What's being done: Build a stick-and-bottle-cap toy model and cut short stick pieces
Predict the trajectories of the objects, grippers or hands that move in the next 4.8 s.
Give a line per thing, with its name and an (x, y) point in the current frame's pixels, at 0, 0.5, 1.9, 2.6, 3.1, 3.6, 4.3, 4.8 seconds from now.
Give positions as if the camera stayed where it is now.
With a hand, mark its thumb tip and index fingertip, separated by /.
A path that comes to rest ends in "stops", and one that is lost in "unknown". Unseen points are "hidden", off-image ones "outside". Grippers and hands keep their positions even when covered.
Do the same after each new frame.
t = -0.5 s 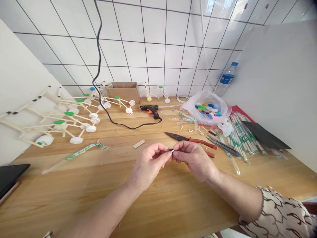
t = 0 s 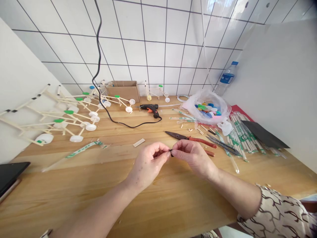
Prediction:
black hot glue gun: (151, 108) (151, 108) (147, 103) (170, 96) (177, 125) (176, 127) (172, 130) (172, 130)
short wooden stick: (169, 151) (169, 150) (148, 133) (149, 133) (146, 131) (147, 132) stops
small black paper strip: (171, 153) (171, 152) (150, 133) stops
left hand: (171, 153)/(171, 155) (172, 152)/(172, 154) (150, 133)/(151, 135) stops
right hand: (172, 152)/(174, 153) (171, 152)/(174, 153) (148, 107)/(152, 105) (172, 111)/(176, 114) (180, 140)/(178, 136) (179, 142)/(177, 140) (177, 146)/(176, 144) (177, 144)/(176, 141)

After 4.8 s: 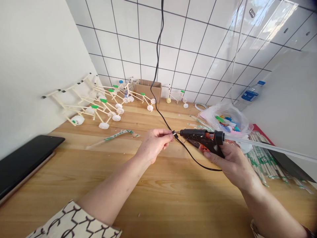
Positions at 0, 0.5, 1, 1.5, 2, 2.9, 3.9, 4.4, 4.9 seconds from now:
black hot glue gun: (205, 138) (205, 137) (204, 138) (204, 138) (205, 138) (203, 139) (193, 113) (175, 113) (177, 115)
right hand: (204, 152)/(201, 148) (203, 153)/(201, 149) (204, 151)/(202, 150) (204, 151)/(202, 150) (204, 150)/(202, 150) (203, 151)/(201, 150) (190, 121)/(192, 123) (175, 114)/(177, 113) (181, 119)/(180, 118)

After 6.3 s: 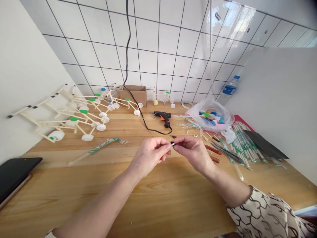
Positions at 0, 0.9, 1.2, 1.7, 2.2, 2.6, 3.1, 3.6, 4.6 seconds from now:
small black paper strip: (173, 143) (175, 145) (175, 146) (175, 147) stops
right hand: (174, 147)/(173, 143) (176, 149)/(175, 145) (176, 150)/(175, 147) (176, 151)/(174, 147) (176, 151)/(174, 148) (177, 150)/(174, 148) (177, 147)/(174, 150) stops

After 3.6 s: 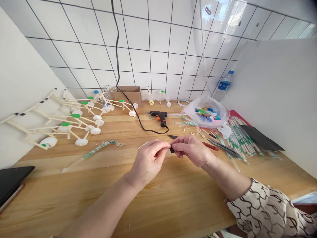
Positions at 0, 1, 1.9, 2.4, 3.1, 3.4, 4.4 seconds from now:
small black paper strip: (172, 150) (171, 149) (171, 149) (171, 150) (172, 150) (172, 147) (170, 143)
left hand: (167, 148)/(172, 149) (166, 148)/(170, 148) (166, 148)/(171, 150) (166, 149)/(171, 153) (166, 150)/(172, 152) (166, 147)/(168, 150) (169, 144)/(173, 141)

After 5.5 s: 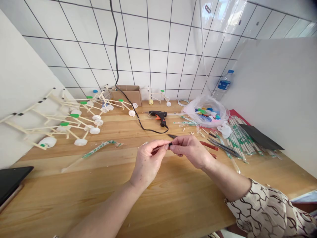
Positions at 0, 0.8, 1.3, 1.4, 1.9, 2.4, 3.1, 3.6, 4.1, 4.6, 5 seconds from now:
black hot glue gun: (159, 115) (159, 115) (159, 115) (159, 115) (159, 114) (156, 109) (175, 111) (170, 127) (168, 129) stops
small black paper strip: (170, 145) (169, 148) (165, 147) (163, 143) (146, 131) (144, 129) (141, 127) (141, 128) (144, 129) stops
left hand: (168, 146)/(172, 142) (168, 147)/(173, 146) (162, 146)/(170, 148) (161, 144)/(167, 144) (149, 131)/(146, 130) (146, 129)/(145, 129) (143, 127)/(141, 127) (144, 130)/(142, 128) (146, 130)/(144, 129) stops
right hand: (169, 148)/(170, 151) (170, 147)/(170, 153) (168, 147)/(167, 154) (166, 145)/(166, 151) (161, 117)/(165, 120) (158, 114)/(162, 114) (173, 123)/(175, 118) (174, 141)/(169, 136) (171, 143)/(169, 141) stops

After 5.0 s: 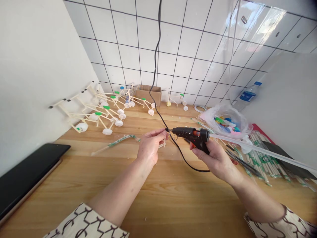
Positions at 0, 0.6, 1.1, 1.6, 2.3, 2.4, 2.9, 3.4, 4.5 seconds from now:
black hot glue gun: (193, 135) (193, 135) (193, 135) (193, 135) (193, 136) (193, 136) (193, 136) (198, 124) (176, 114)
right hand: (194, 148)/(191, 146) (194, 149)/(192, 148) (194, 149)/(193, 149) (194, 148)/(192, 148) (194, 149)/(192, 149) (195, 148)/(192, 148) (194, 149)/(192, 148) (196, 136)/(194, 134) (175, 116)/(177, 115)

